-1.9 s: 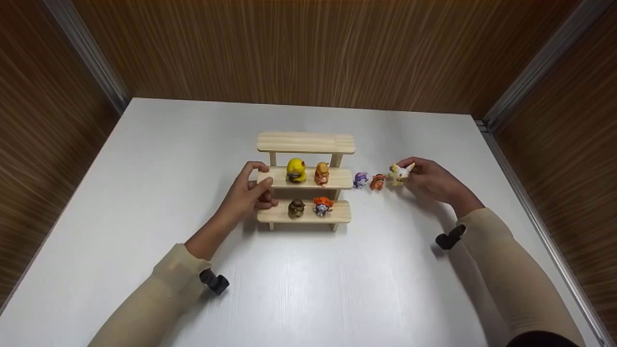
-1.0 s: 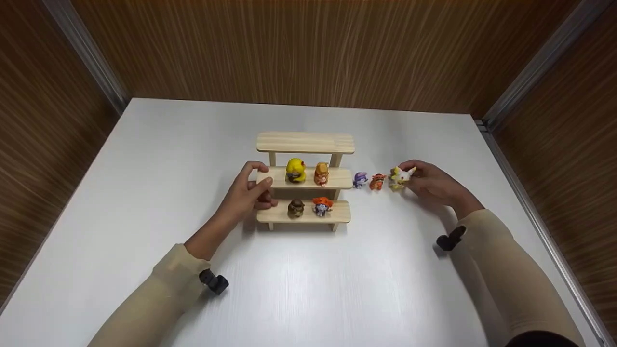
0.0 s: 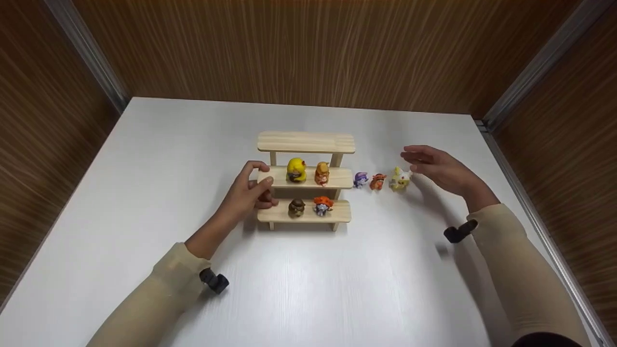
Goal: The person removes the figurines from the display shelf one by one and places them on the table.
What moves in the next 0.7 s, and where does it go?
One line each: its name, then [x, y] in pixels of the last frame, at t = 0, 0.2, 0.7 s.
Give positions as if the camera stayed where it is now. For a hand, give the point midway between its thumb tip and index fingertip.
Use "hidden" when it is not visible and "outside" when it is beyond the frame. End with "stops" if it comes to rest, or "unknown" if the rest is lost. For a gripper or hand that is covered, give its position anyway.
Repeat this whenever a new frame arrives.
right hand: [411, 157] [410, 155] [397, 155]

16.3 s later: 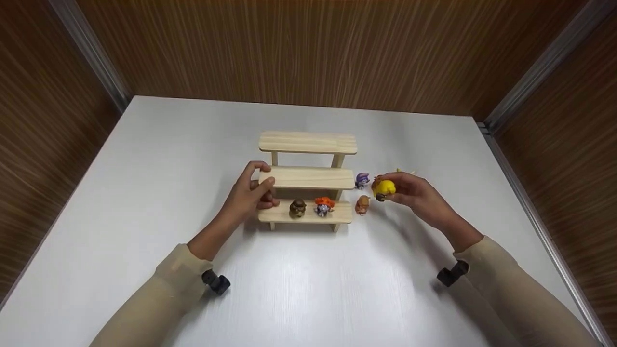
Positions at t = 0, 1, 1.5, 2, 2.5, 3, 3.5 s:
round yellow duck figurine: [385, 190] [384, 202] [385, 203] [385, 204] [384, 205] [384, 205] hidden
right hand: [386, 186] [389, 198] [388, 200] [387, 200] [391, 191] [385, 189] [375, 196]

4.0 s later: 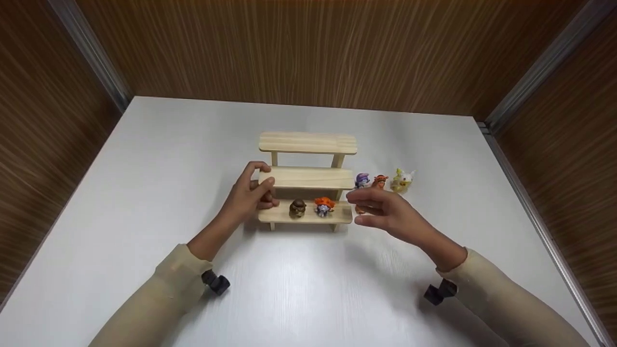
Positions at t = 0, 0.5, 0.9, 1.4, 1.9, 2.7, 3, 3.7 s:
red-haired figurine: [324, 206] [324, 206] [324, 206] [323, 206] [324, 206] [324, 205] [330, 208] [352, 210]
right hand: [356, 206] [337, 208] [328, 204] [322, 203] [323, 204] [323, 204] [328, 205] [351, 207]

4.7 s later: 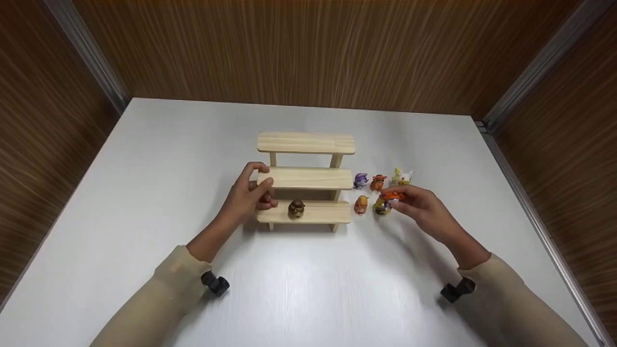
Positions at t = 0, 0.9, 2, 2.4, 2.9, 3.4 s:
red-haired figurine: [391, 200] [407, 200] [406, 206] stops
right hand: [391, 196] [407, 197] [405, 204] [405, 204] [403, 203] [411, 197]

